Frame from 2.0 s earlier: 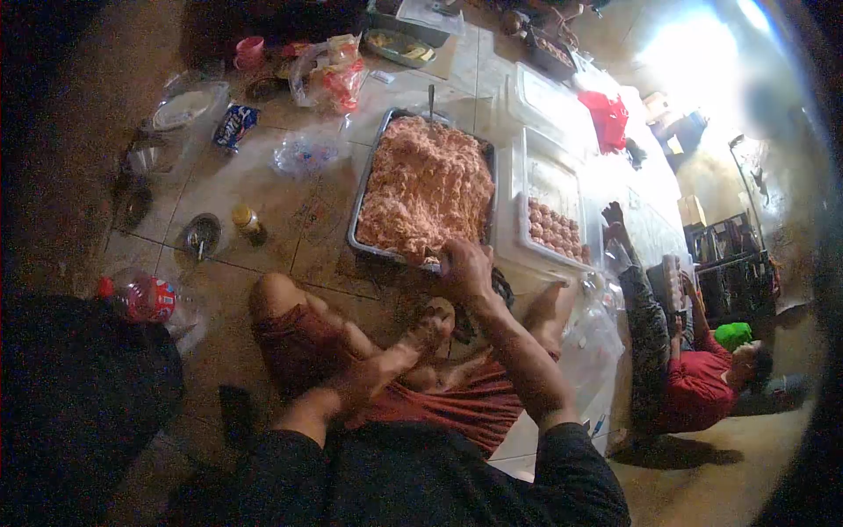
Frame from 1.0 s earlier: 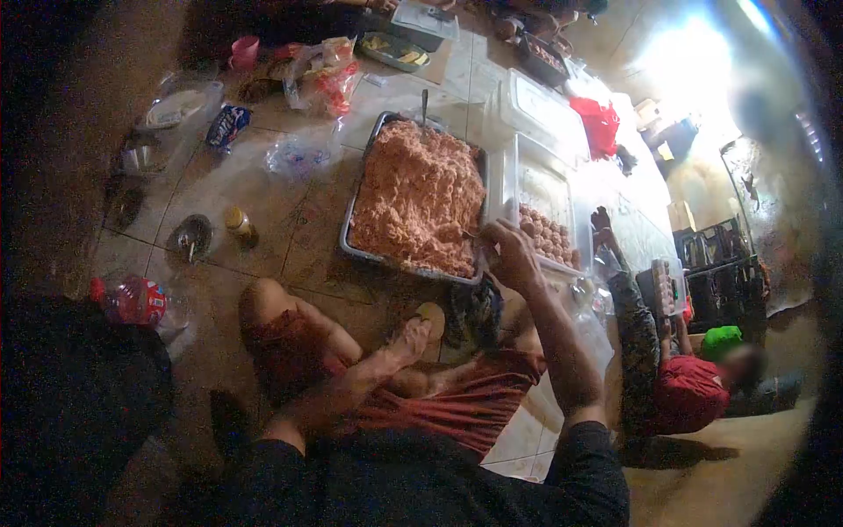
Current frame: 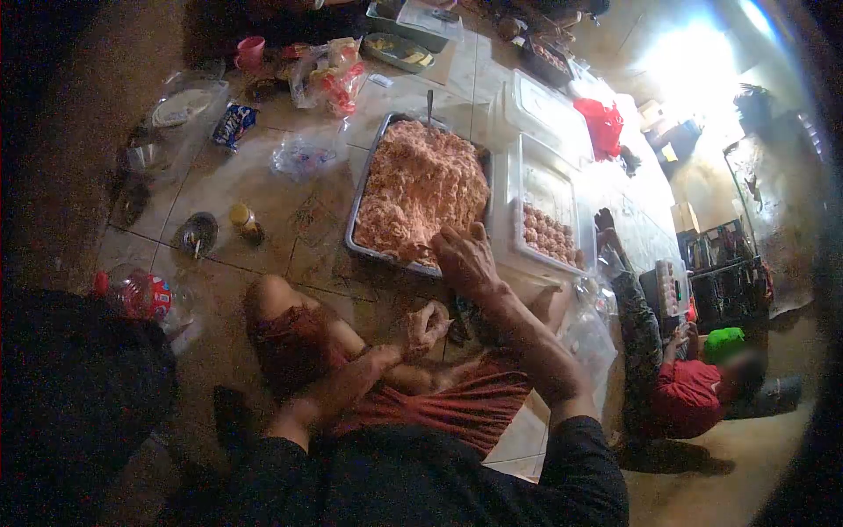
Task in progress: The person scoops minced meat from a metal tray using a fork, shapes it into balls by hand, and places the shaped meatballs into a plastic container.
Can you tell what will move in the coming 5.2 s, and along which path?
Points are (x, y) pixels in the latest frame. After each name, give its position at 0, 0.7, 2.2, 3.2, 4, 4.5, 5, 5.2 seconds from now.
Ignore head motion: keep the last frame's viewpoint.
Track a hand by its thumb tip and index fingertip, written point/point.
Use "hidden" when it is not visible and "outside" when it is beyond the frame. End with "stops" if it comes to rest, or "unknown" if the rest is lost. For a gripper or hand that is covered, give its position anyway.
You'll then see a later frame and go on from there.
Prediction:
metal fork: hidden hidden (430, 308) (459, 250) (410, 296) (411, 304) (438, 296) (438, 301)
round wrapper with minced meat filling: (432, 320) (437, 334) (384, 295) (394, 309) (387, 284) (386, 294) (394, 297) (392, 301)
left hand: (441, 320)/(437, 307) (446, 323)/(441, 317) (348, 258)/(408, 259) (370, 269)/(415, 292) (344, 262)/(396, 254) (347, 261)/(398, 265) (363, 256)/(409, 277) (370, 255)/(412, 279)
right hand: (443, 245)/(442, 243) (423, 254)/(423, 239) (452, 323)/(448, 312) (480, 255)/(478, 253) (428, 311)/(431, 300) (436, 325)/(434, 314) (460, 304)/(459, 294) (461, 313)/(460, 300)

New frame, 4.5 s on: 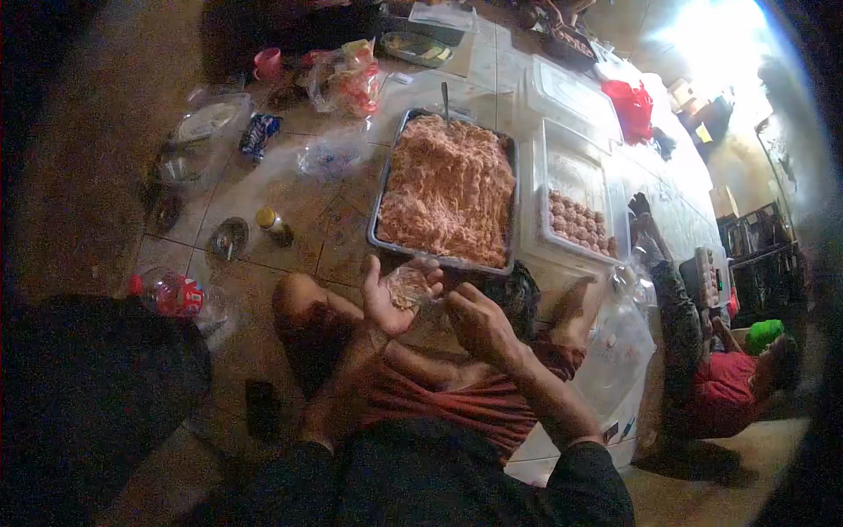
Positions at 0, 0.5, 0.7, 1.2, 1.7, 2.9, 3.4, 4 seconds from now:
metal fork: (429, 296) (456, 288) (457, 294) (453, 307) (445, 312) (470, 310) (484, 296) (455, 312)
round wrapper with minced meat filling: (407, 287) (416, 291) (414, 294) (423, 303) (430, 315) (438, 308) (453, 303) (436, 276)
left hand: (368, 256)/(418, 259) (383, 251)/(430, 270) (390, 250)/(433, 272) (406, 254)/(447, 286) (416, 263)/(457, 304) (409, 259)/(458, 293) (457, 290)/(465, 279) (463, 288)/(454, 282)
right hand: (455, 318)/(452, 307) (479, 296)/(478, 286) (481, 305)/(480, 292) (476, 305)/(477, 301) (470, 306)/(468, 301) (489, 320)/(492, 312) (474, 306)/(465, 299) (461, 325)/(459, 312)

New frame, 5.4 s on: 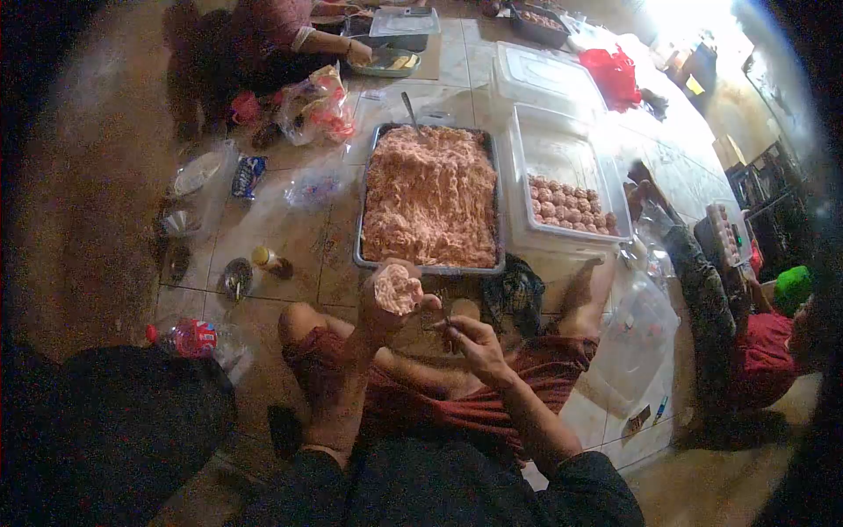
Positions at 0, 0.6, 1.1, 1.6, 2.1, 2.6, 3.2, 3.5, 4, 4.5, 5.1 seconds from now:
metal fork: (440, 324) (443, 329) (455, 306) (439, 320) (446, 317) (447, 309) (495, 257) (469, 255) (469, 234) (448, 258) (429, 300)
round wrapper with minced meat filling: (396, 289) (402, 295) (400, 295) (415, 304) (411, 299) (410, 302) (392, 320) (395, 322) (397, 311) (394, 316) (395, 305)
left hand: (433, 293)/(416, 285) (426, 297)/(410, 276) (427, 302)/(413, 282) (438, 324)/(428, 298) (429, 303)/(420, 299) (436, 311)/(420, 301) (422, 331)/(405, 319) (422, 332)/(405, 319) (427, 318)/(409, 317) (420, 318)/(399, 313) (419, 309)/(409, 300)
right hand: (450, 328)/(441, 325) (452, 335)/(446, 328) (460, 330)/(454, 320) (438, 340)/(432, 323) (466, 332)/(465, 324) (468, 331)/(469, 325) (510, 270)/(510, 260) (491, 267)/(489, 259) (489, 248)/(490, 242) (460, 267)/(458, 255) (455, 307)/(454, 300)

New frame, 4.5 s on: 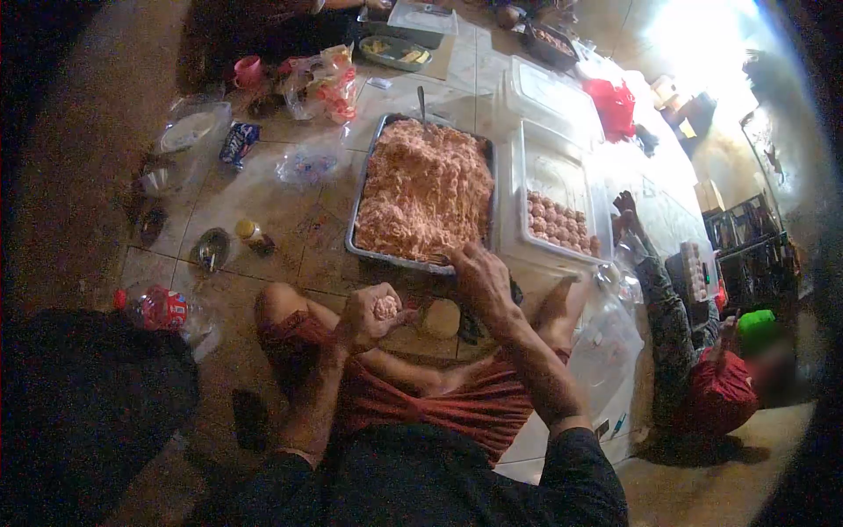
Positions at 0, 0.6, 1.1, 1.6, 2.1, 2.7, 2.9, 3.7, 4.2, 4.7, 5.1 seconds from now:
metal fork: (445, 257) (429, 297) (430, 304) (437, 306) (455, 258) (419, 299) (439, 297) (436, 302) (438, 307) (450, 256) (461, 264)
round wrapper with minced meat filling: (386, 308) (391, 298) (393, 301) (389, 306) (374, 299) (385, 291) (375, 301) (393, 297) (390, 301) (411, 284) (464, 258)
left hand: (413, 313)/(391, 307) (416, 305)/(404, 295) (423, 305)/(407, 296) (417, 315)/(406, 303) (400, 306)/(389, 295) (413, 300)/(398, 290) (407, 309)/(395, 299) (420, 307)/(404, 295) (416, 306)/(404, 295) (399, 293)/(416, 277) (442, 271)/(446, 252)
right hand: (456, 268)/(456, 256) (455, 306)/(454, 299) (449, 324)/(452, 313) (455, 325)/(458, 318) (470, 270)/(471, 262) (443, 311)/(444, 304) (456, 315)/(458, 304) (452, 321)/(456, 315) (450, 327)/(454, 319) (466, 265)/(463, 253) (471, 275)/(476, 245)

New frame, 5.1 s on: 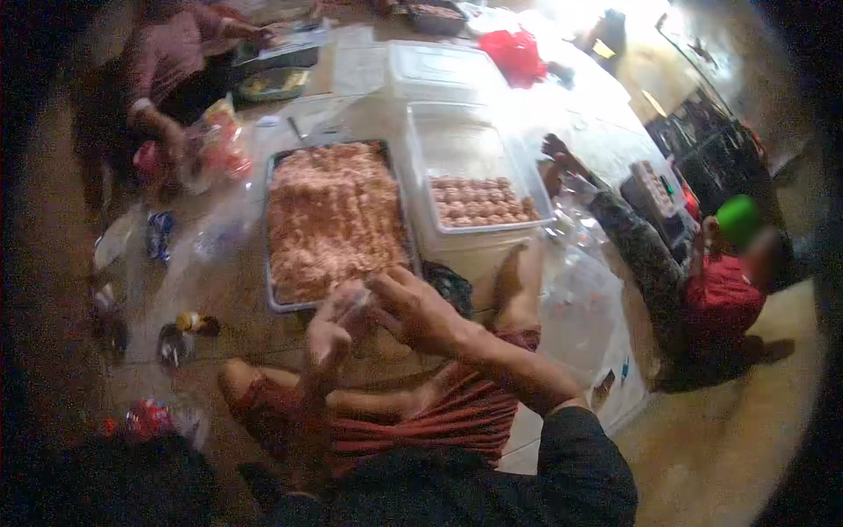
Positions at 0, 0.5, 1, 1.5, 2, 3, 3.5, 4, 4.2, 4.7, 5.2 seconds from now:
metal fork: (382, 285) (399, 289) (399, 289) (399, 289) (375, 275) hidden hidden (381, 215) (384, 224) (393, 251) (381, 270)
round wrapper with minced meat filling: (365, 290) (462, 237) (511, 210) hidden hidden hidden hidden hidden hidden hidden hidden
round wrapper with minced meat filling: (393, 337) (393, 337) (393, 337) (393, 337) (393, 337) (382, 341) (391, 336) (386, 341) (387, 338) (362, 327) (342, 304)
left hand: (343, 315)/(350, 288) (316, 344)/(307, 343) (302, 346)/(303, 347) (339, 333)/(330, 330) (388, 363)/(400, 348) (388, 338)/(387, 342) (399, 342)/(395, 338) (390, 338)/(375, 332) (394, 347)/(388, 339) (337, 335)/(357, 327) (283, 307)/(327, 287)
right hand: (378, 304)/(372, 272) (517, 178)/(520, 172) (516, 199)/(518, 193) (490, 188)/(493, 185) (387, 280)/(385, 279) (395, 226)/(387, 221) (405, 230)/(387, 219) (395, 230)/(395, 225) (399, 248)/(394, 244) (414, 255)/(414, 250) (400, 282)/(398, 273)

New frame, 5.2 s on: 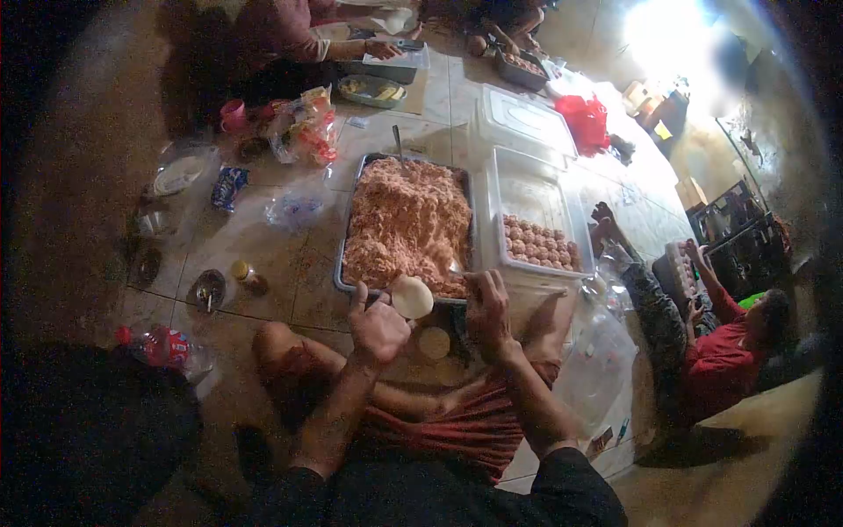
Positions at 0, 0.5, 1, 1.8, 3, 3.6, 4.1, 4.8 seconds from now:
metal fork: (460, 274) (418, 314) (429, 324) (445, 276) (419, 328) (415, 351) (417, 340) (421, 329)
round wrapper with minced meat filling: (411, 296) (405, 298) (397, 311) (379, 298) (388, 331) (388, 336) (392, 334) (368, 317)
left hand: (360, 282)/(405, 277) (344, 276)/(408, 266) (348, 287)/(398, 281) (358, 291)/(375, 283) (355, 289)/(400, 306) (361, 303)/(400, 316) (354, 303)/(398, 315) (337, 299)/(372, 294)
right hand: (470, 290)/(471, 281) (438, 331)/(436, 310) (450, 341)/(447, 324) (456, 295)/(454, 289) (444, 333)/(443, 331) (443, 358)/(436, 349) (439, 354)/(431, 338) (441, 347)/(441, 336)

